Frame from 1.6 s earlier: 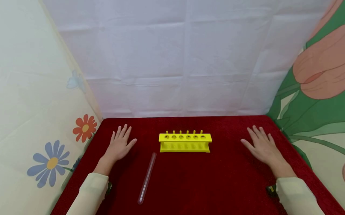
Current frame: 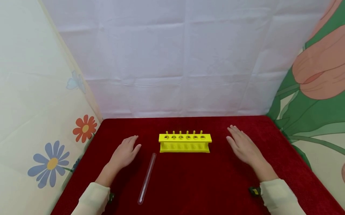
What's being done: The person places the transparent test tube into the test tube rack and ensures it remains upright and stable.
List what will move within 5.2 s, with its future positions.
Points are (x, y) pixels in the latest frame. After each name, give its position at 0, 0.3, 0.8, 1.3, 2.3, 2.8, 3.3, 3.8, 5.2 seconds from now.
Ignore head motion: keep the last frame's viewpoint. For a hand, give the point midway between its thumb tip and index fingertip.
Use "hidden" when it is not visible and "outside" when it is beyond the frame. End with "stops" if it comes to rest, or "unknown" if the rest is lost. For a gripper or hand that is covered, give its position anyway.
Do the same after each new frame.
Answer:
left hand: (146, 141) (147, 142) (149, 146) (151, 149) (154, 154) (155, 156) (155, 159) (156, 163) (159, 170)

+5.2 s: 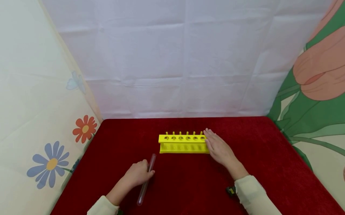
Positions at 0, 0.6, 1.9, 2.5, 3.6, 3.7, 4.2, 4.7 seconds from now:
transparent test tube: (147, 179) (147, 179) (143, 174) (143, 170) (146, 165) (146, 164) (148, 162) (150, 158)
left hand: (158, 171) (159, 171) (156, 166) (155, 162) (157, 156) (158, 156) (159, 154) (160, 149)

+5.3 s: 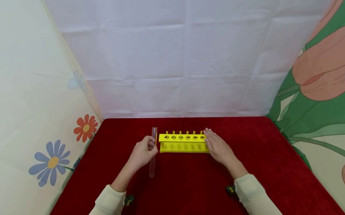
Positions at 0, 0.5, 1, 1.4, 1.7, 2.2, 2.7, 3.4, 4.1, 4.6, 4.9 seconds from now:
transparent test tube: (153, 152) (156, 150) (158, 148) (161, 146) (162, 145) (164, 143) (166, 141) (169, 138) (174, 134) (177, 132) (179, 131)
left hand: (163, 145) (165, 143) (167, 141) (170, 140) (171, 139) (174, 137) (175, 134) (178, 131) (183, 128) (187, 126) (189, 125)

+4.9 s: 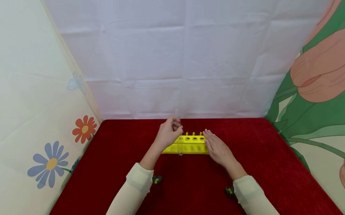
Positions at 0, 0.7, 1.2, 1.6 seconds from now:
transparent test tube: (179, 132) (183, 130) (187, 128) (189, 127)
left hand: (189, 126) (193, 123) (197, 122) (199, 120)

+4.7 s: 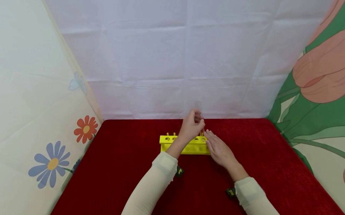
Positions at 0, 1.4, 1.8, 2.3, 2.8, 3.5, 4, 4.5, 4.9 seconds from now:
transparent test tube: (201, 123) (204, 127) (205, 129) (205, 130) (205, 133) stops
left hand: (210, 117) (214, 121) (215, 123) (215, 126) (215, 128) (215, 129) stops

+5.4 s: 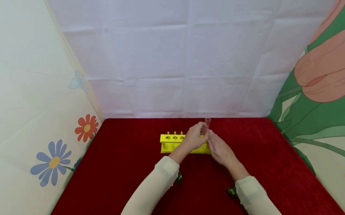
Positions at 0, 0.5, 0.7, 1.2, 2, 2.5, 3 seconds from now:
left hand: (215, 131) (215, 132) (215, 132) (215, 132) (211, 131) (206, 132) (202, 133)

